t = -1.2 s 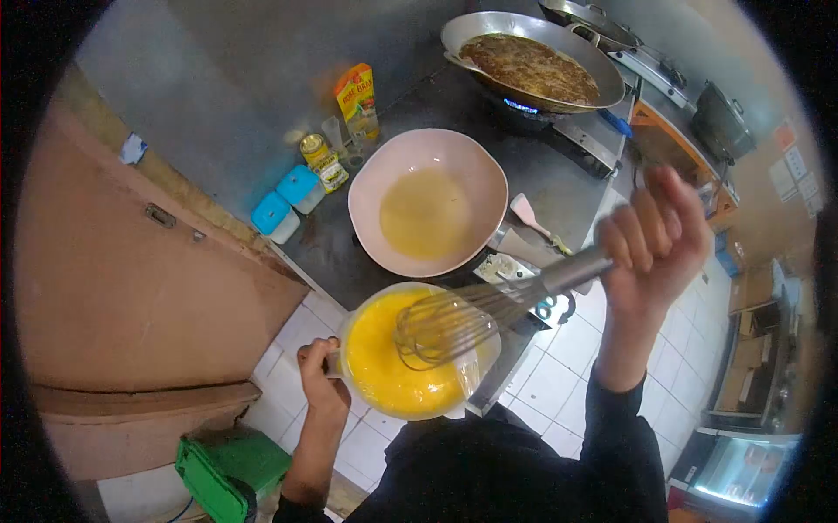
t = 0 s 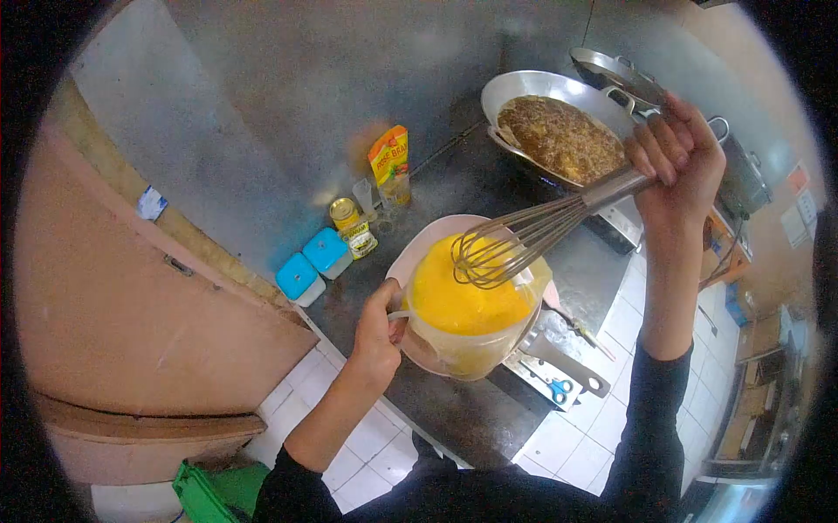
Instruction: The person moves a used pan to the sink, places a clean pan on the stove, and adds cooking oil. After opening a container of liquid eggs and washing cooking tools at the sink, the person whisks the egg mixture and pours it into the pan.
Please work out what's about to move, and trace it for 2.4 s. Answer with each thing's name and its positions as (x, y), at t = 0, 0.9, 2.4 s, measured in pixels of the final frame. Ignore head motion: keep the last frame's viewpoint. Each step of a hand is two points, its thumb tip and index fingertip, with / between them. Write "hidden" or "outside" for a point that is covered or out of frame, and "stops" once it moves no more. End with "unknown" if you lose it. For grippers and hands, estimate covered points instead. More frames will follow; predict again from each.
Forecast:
clear plastic measuring jug: (471, 298) (469, 307) (461, 281)
metal balloon whisk: (557, 220) (559, 193) (638, 215)
right hand: (679, 97)/(696, 150) (675, 55)/(670, 76) (697, 39)/(699, 85)

